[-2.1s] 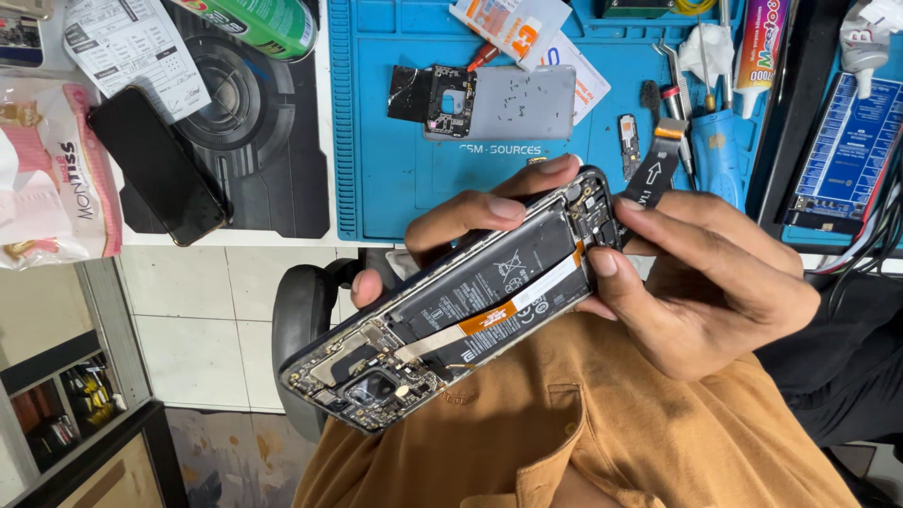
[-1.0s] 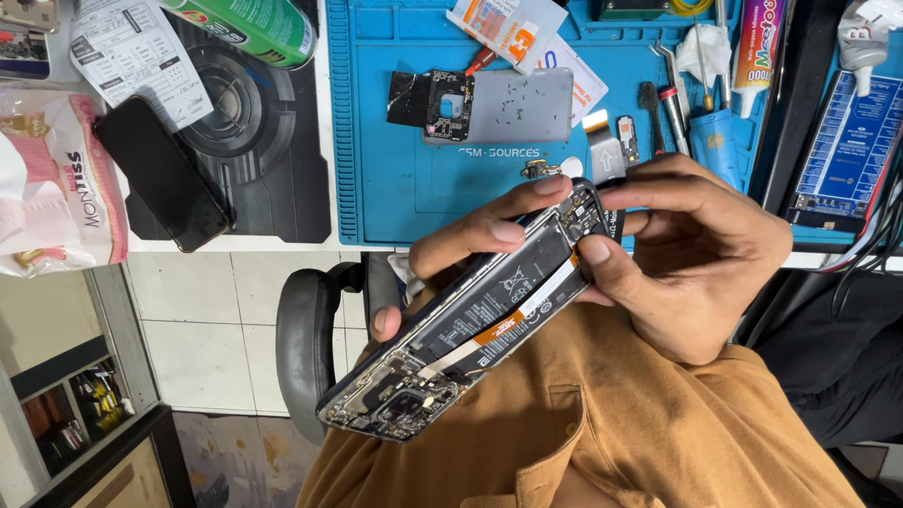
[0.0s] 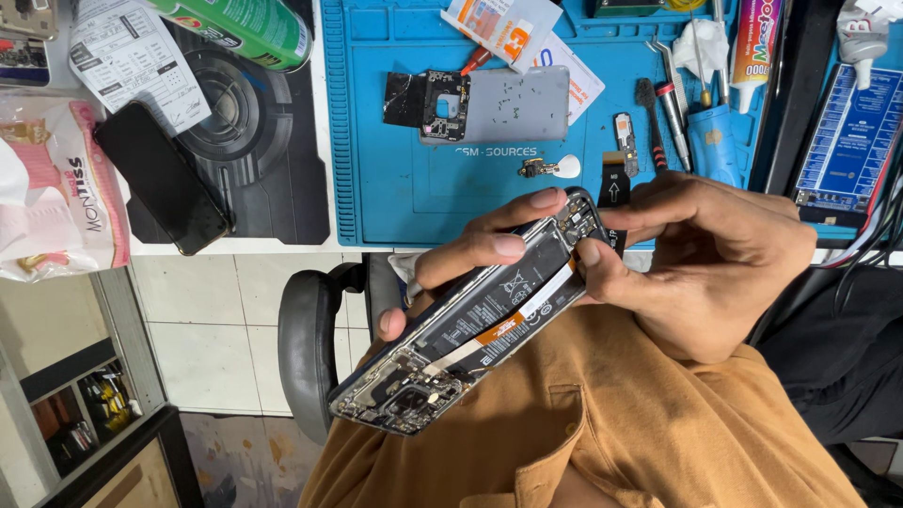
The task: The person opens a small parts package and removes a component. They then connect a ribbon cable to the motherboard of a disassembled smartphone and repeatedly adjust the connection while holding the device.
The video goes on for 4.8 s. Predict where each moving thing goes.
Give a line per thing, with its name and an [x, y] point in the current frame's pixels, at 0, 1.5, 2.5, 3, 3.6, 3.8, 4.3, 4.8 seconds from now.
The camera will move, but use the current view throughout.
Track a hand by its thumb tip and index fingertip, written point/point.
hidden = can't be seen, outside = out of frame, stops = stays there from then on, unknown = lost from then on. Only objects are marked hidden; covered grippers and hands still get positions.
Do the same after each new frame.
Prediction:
disassembled smartphone: [470, 312] [463, 295] [449, 244] [447, 234] [430, 131] [444, 113] [454, 107] [477, 124]
black ribbon cable: [614, 195] [618, 227] [631, 274] [622, 270] [648, 186] [635, 195] [573, 212] [571, 210]
small charging port circuit board: [578, 224] [583, 221] [590, 235] [583, 234] [674, 141] [654, 144] [525, 235] [525, 241]
left hand: [384, 294]/[508, 243] [408, 246]/[517, 235] [409, 127]/[541, 188] [405, 120]/[540, 175] [439, 272]/[482, 86] [446, 227]/[491, 87] [502, 242]/[512, 179] [514, 240]/[485, 129]
right hand: [580, 236]/[612, 210] [582, 223]/[588, 202] [592, 206]/[586, 199] [580, 203]/[579, 187] [664, 152]/[671, 129] [646, 158]/[646, 143] [531, 261]/[550, 227] [530, 246]/[538, 219]

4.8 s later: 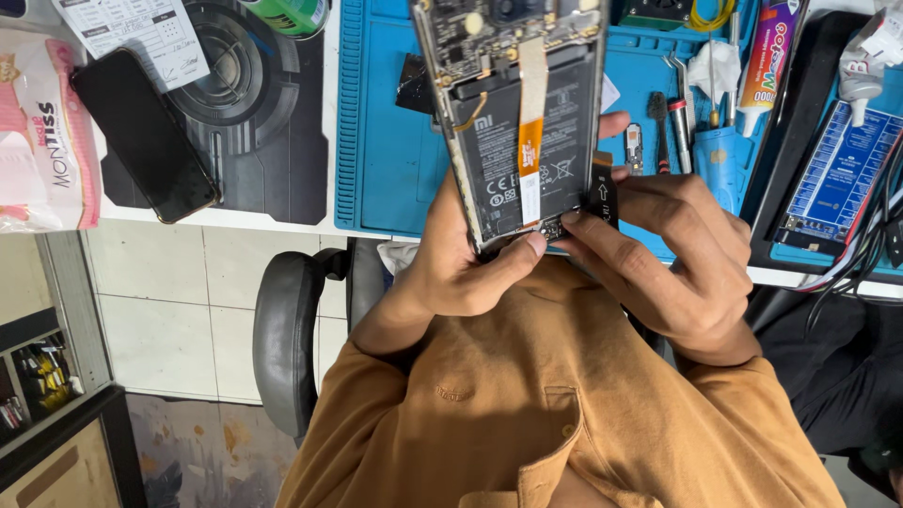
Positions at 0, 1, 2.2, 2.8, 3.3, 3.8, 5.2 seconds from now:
disassembled smartphone: [522, 102] [534, 110] [522, 129] [527, 93] [528, 96] [529, 96] [527, 104]
black ribbon cable: [604, 200] [588, 213] [605, 237] [641, 216] [644, 216] [648, 210] [658, 183]
small charging port circuit board: [553, 229] [558, 235] hidden [567, 237] [572, 237] stops
left hand: [540, 227]/[536, 106] [547, 230]/[534, 111] [548, 233]/[555, 129] [539, 248]/[542, 92] [551, 238]/[540, 93] [542, 246]/[543, 90] [552, 238]/[528, 116]
right hand: [554, 235]/[573, 206] [553, 237]/[571, 216] [568, 246]/[579, 230] [562, 259]/[610, 224] [568, 265]/[616, 228] [572, 262]/[617, 221] [607, 221]/[638, 199]

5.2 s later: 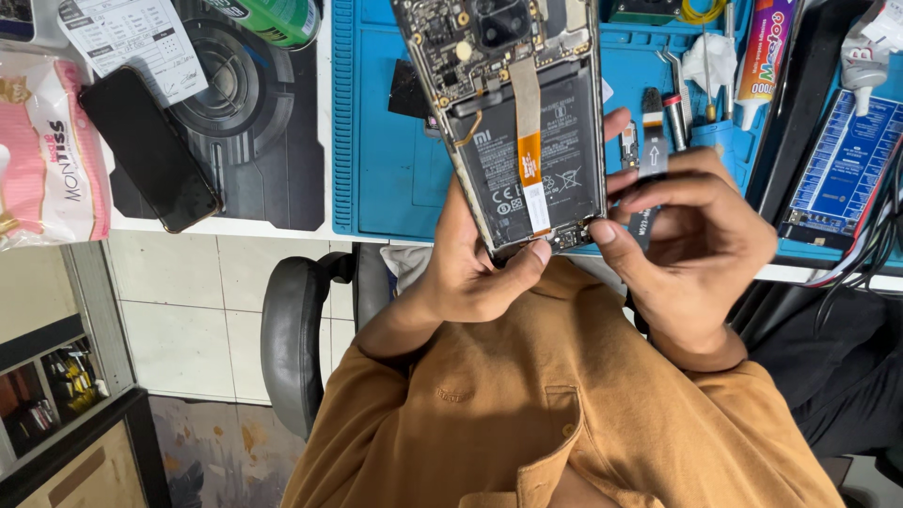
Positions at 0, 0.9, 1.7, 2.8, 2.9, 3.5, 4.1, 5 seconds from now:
disassembled smartphone: [514, 110] [504, 97] [495, 97] [500, 99] [499, 99] [496, 96] [505, 105] [506, 114]
black ribbon cable: [649, 183] hidden hidden hidden hidden [600, 253] [603, 240] [607, 221]
left hand: [545, 242]/[514, 121] [547, 214]/[536, 99] [553, 204]/[529, 101] [554, 212]/[511, 98] [554, 212]/[507, 94] [549, 218]/[504, 97] [551, 225]/[514, 113] [569, 223]/[525, 126]
right hand: [599, 223]/[630, 200] [578, 215]/[583, 204] [577, 214]/[574, 187] [584, 217]/[581, 185] [586, 217]/[582, 184] [587, 211]/[581, 184] [585, 211]/[584, 188] [581, 220]/[584, 193]

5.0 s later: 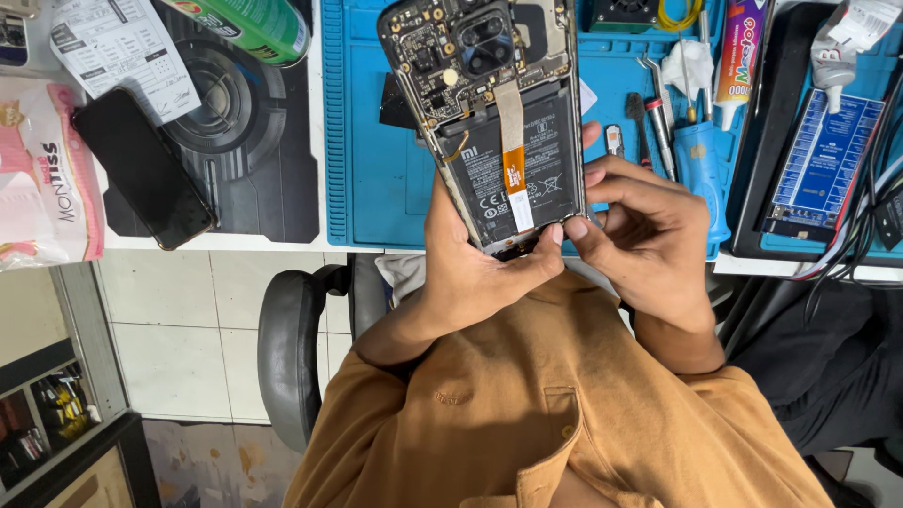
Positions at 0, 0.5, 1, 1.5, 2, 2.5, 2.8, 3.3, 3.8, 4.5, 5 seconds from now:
disassembled smartphone: [494, 120] [505, 119] [506, 118] [510, 119] [507, 114] [508, 114] [510, 111] [508, 112] [504, 114] [505, 121] [511, 110]
black ribbon cable: [597, 222] [603, 230] [604, 231] [603, 225] hidden hidden hidden hidden hidden [604, 228] [604, 248]
left hand: [560, 223]/[513, 131] [569, 226]/[523, 131] [570, 227]/[533, 135] [570, 225]/[526, 139] [574, 219]/[532, 129] [571, 221]/[526, 129] [564, 221]/[523, 113] [569, 223]/[520, 131] [570, 222]/[527, 128] [569, 227]/[529, 135] [561, 229]/[509, 96]
right hand: [572, 221]/[574, 195] [577, 229]/[583, 199] [578, 228]/[585, 196] [580, 226]/[589, 196] [581, 225]/[583, 194] [581, 221]/[584, 190] [585, 219]/[588, 192] [587, 217]/[588, 186] [585, 221]/[589, 184] [579, 226]/[586, 194] [597, 209]/[583, 186]

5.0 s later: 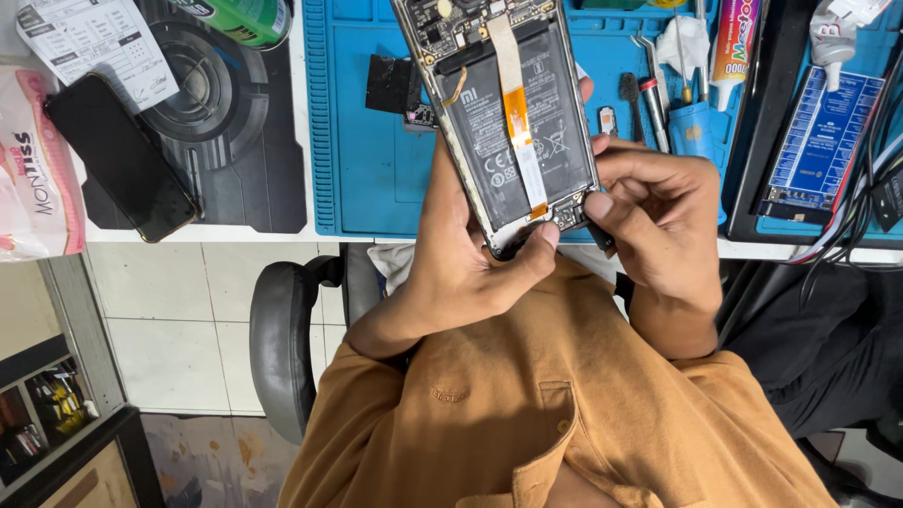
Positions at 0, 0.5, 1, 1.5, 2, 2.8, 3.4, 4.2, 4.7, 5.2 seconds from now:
disassembled smartphone: [502, 93] [504, 102] [508, 107] [514, 103] [511, 105] [512, 107] [503, 110] [490, 134] [501, 134] [507, 136]
left hand: [557, 218]/[501, 78] [561, 228]/[522, 125] [563, 229]/[517, 132] [560, 227]/[511, 128] [560, 232]/[502, 131] [565, 233]/[513, 143] [558, 231]/[512, 142] [566, 247]/[504, 174] [570, 252]/[512, 175] [573, 253]/[515, 176]
right hand: [593, 197]/[578, 173] [599, 201]/[579, 183] [594, 203]/[577, 183] [587, 201]/[576, 177] [587, 203]/[573, 173] [592, 200]/[577, 179] [585, 196]/[573, 181] [582, 227]/[581, 199] [588, 230]/[591, 199] [582, 232]/[589, 199]

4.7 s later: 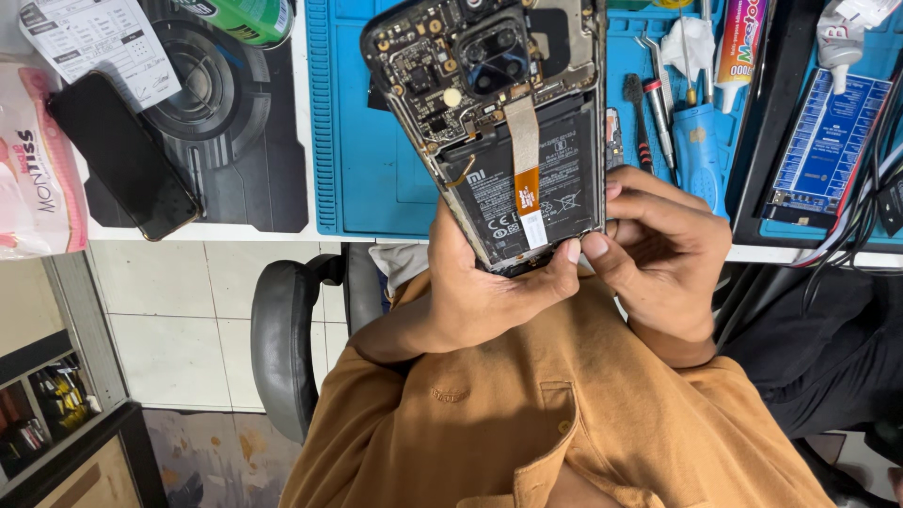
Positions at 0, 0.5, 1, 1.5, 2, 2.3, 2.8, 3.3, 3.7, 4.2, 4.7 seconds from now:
disassembled smartphone: [504, 135] [510, 137] [515, 139] [521, 143] [528, 147] [524, 144] [520, 141] [535, 141] [539, 140] [538, 140] [544, 133]
left hand: [573, 256]/[515, 177] [576, 256]/[517, 178] [577, 258]/[520, 182] [580, 260]/[525, 186] [581, 266]/[526, 186] [580, 264]/[527, 184] [580, 264]/[521, 178] [581, 263]/[523, 177] [584, 262]/[530, 172] stops

